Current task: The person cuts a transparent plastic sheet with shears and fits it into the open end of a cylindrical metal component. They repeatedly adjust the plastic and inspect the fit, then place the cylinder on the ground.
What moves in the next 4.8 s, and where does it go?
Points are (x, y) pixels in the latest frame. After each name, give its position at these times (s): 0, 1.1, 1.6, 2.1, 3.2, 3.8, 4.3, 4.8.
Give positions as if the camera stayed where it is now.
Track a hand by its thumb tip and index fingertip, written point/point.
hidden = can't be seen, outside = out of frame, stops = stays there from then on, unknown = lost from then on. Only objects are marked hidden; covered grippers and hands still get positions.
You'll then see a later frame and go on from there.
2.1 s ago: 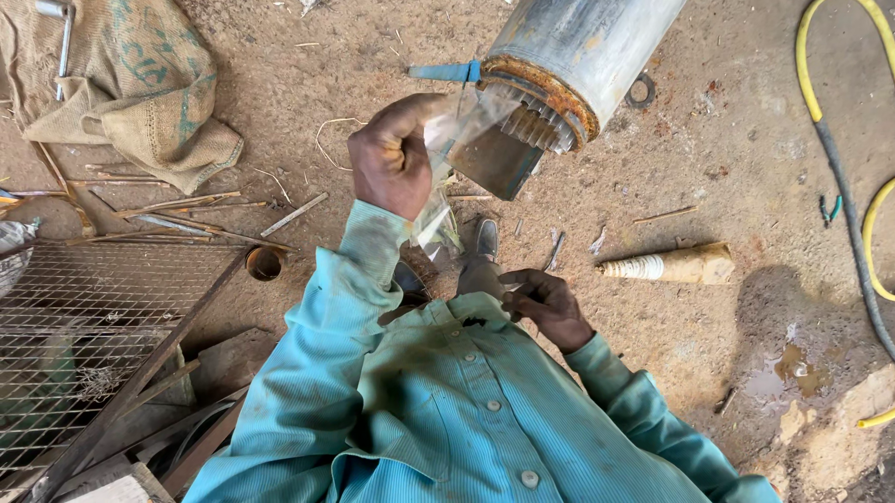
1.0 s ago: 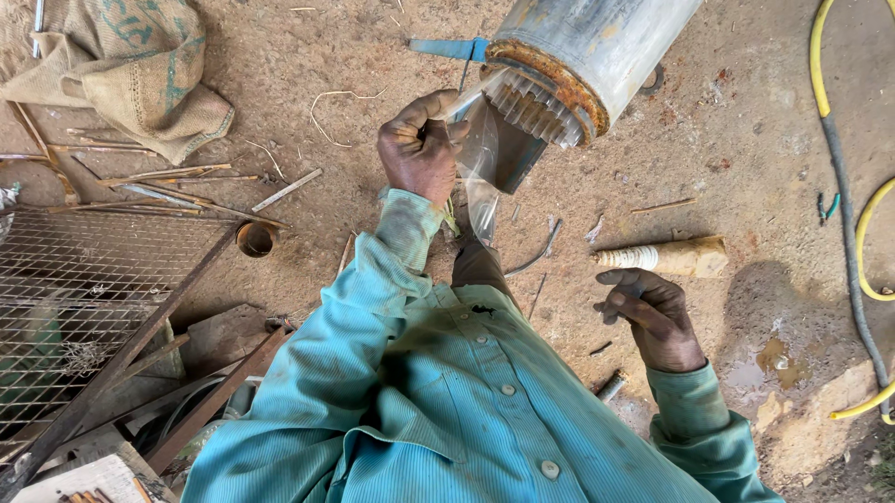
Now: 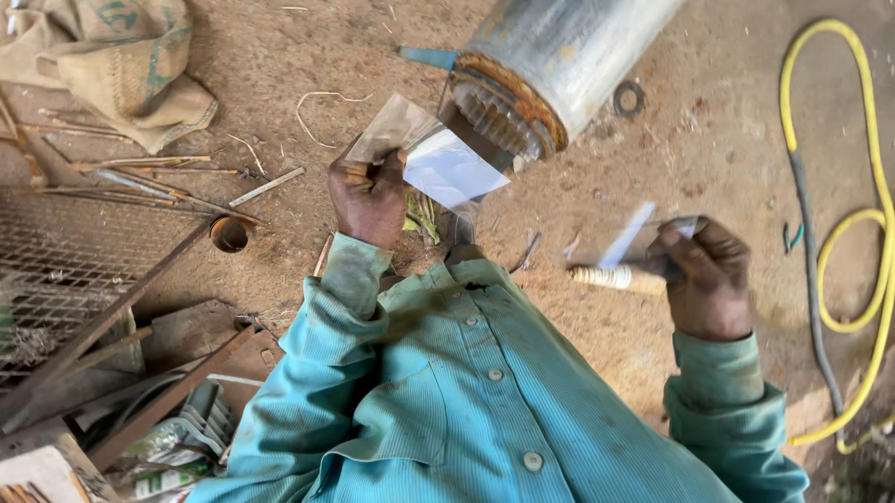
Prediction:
large transparent plastic sheet: (427, 154) (448, 132) (429, 139) (426, 125) (395, 140) (395, 158) (412, 141) (414, 144)
small transparent plastic offcut: (643, 240) (567, 267) (559, 231) hidden hidden hidden hidden hidden
left hand: (401, 148)/(409, 143) (401, 160)/(426, 102) (390, 163)/(397, 119) (406, 135)/(383, 110) (397, 123)/(376, 121) (388, 171)/(394, 170) (399, 146)/(408, 149) (424, 172)/(406, 142)
right hand: (676, 237)/(672, 237) (580, 267)/(572, 256) (582, 243)/(574, 237) (628, 242)/(613, 231) (394, 160)/(376, 142) (364, 146)/(352, 139) (371, 131)/(361, 117) (380, 120)/(372, 112)

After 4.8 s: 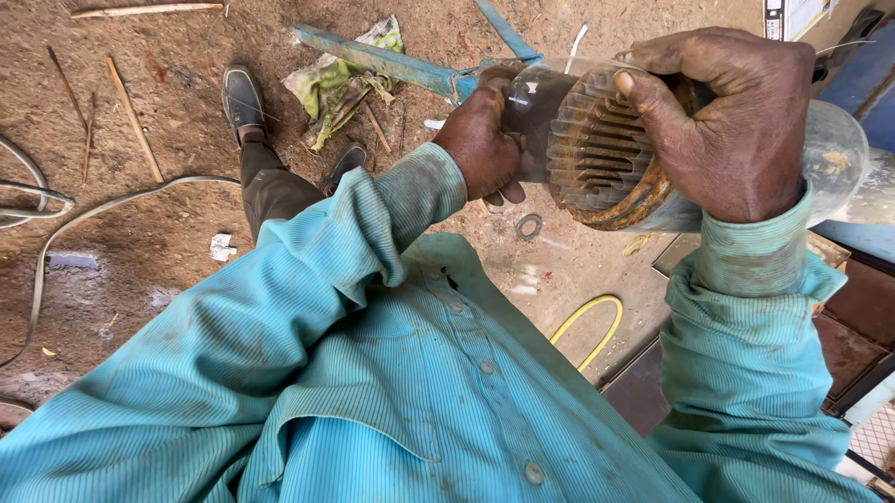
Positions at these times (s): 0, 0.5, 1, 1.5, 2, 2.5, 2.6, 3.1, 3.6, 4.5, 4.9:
large transparent plastic sheet: (573, 119) (577, 117) (562, 95) (602, 100) (604, 94) (610, 91) (613, 90) (611, 86) (595, 96) (548, 181) (561, 208)
left hand: (520, 138)/(524, 97) (518, 149)/(517, 102) (512, 139)/(523, 106) (515, 133)/(527, 111) (528, 112)/(522, 99) (523, 102)/(520, 99) (522, 101)/(519, 96) (524, 101)/(517, 106) (518, 118)/(519, 105) (523, 153)/(523, 160) (512, 181)/(508, 195)
right hand: (635, 80)/(644, 68) (661, 112)/(661, 95) (578, 282)/(600, 258) (659, 145)/(681, 126) (656, 109)/(672, 95) (665, 115)/(679, 102) (668, 115)/(684, 100) (661, 94)/(678, 77) (669, 98)/(693, 78) (495, 245)/(560, 231) (517, 243)/(567, 260)

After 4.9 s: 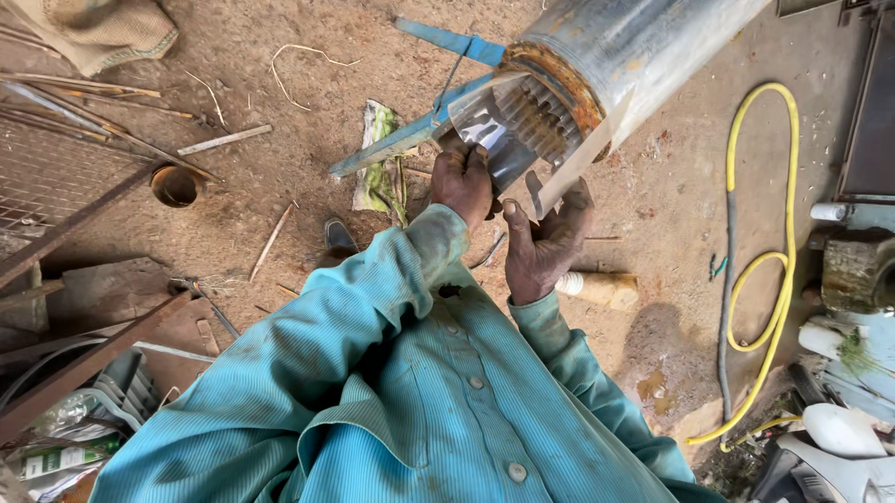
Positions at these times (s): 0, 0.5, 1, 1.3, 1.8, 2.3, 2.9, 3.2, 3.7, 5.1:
large transparent plastic sheet: (531, 140) (544, 164) (528, 135) (501, 130) (508, 130) (520, 133) (517, 135) (520, 134) (527, 133) (463, 141)
metal cylinder with rusty open end: (636, 53) (636, 53) (636, 53) (636, 53) (636, 53) (636, 53) (636, 53) (636, 53) (636, 53) outside
left hand: (483, 155)/(494, 163) (466, 114)/(476, 81) (497, 131)/(515, 89) (490, 119)/(494, 86) (452, 112)/(408, 41) (456, 117)/(491, 91) (457, 117)/(473, 94) (456, 118)/(474, 90) (460, 123)/(474, 100) (504, 170)/(504, 168)
right hand: (511, 207)/(568, 177) (519, 212)/(572, 186) (510, 213)/(567, 177) (514, 208)/(567, 176) (514, 198)/(562, 165) (514, 197)/(564, 169) (509, 200)/(558, 176) (511, 200)/(561, 177) (515, 201)/(566, 183) (582, 142)/(599, 82)

